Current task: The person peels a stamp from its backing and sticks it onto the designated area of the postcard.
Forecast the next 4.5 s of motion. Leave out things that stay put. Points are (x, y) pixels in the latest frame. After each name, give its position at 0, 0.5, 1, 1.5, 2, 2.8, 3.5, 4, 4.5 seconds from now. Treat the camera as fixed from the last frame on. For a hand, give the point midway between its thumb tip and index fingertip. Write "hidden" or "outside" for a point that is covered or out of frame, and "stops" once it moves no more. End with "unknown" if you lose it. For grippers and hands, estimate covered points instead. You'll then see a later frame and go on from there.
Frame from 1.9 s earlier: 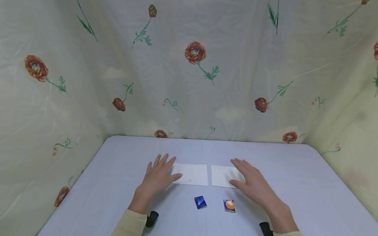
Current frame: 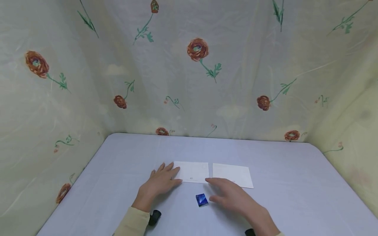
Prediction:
right hand: (214, 183) (212, 189) (211, 192) (210, 194) (210, 196) (210, 199) (210, 200) (208, 194) (209, 196)

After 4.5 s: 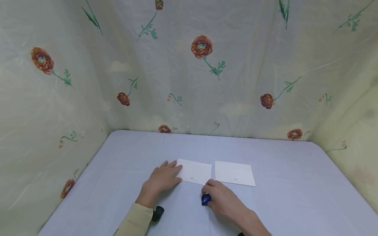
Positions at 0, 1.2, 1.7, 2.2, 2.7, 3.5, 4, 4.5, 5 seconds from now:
blue stamp: (206, 199) (208, 199) (207, 199) (207, 198) (213, 190) (215, 183) (214, 181) stops
right hand: (211, 193) (211, 185) (212, 188) (213, 187) (218, 182) (222, 176) (221, 174) stops

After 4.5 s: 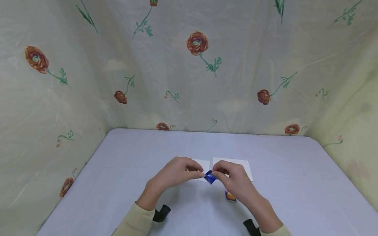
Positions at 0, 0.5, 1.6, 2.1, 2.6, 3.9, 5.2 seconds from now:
blue stamp: (210, 177) (209, 176) (209, 172) (211, 168) (211, 167) (208, 165) (207, 164)
left hand: (210, 170) (212, 173) (212, 169) (213, 166) (213, 165) (210, 161) (210, 160)

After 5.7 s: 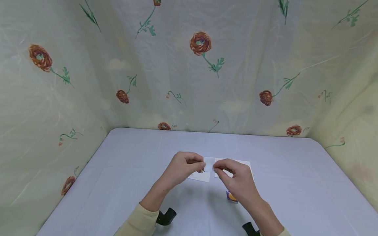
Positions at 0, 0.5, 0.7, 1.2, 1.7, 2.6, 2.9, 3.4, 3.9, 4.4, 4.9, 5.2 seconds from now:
white stamp backing paper: hidden hidden hidden hidden hidden hidden hidden (212, 166) (214, 163) (218, 159) (221, 162) (218, 169)
right hand: (219, 165) (217, 169) (217, 170) (216, 169) (216, 170) (218, 169) (218, 169) (220, 166) (223, 162) (228, 158) (230, 157) (227, 163)

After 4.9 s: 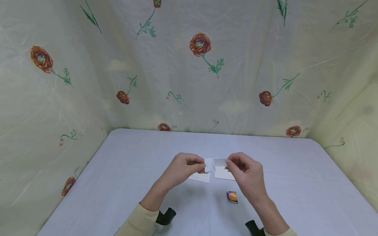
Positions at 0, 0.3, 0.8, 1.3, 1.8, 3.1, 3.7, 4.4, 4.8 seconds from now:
white stamp backing paper: (220, 163) (218, 169) (208, 189) (204, 210) (205, 213) stops
right hand: (230, 158) (227, 163) (217, 179) (212, 197) (212, 202) (222, 175) (224, 167) (224, 167) (221, 168)

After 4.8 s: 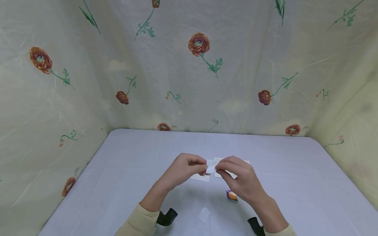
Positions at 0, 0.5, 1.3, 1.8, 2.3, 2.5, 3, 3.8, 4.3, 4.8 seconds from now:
left hand: (214, 163) (215, 163) (215, 162) (215, 161) (215, 162) (215, 161) (215, 161) (214, 160) (211, 159) (207, 160)
right hand: (221, 167) (224, 164) (223, 162) (222, 163) (222, 164) (222, 163) stops

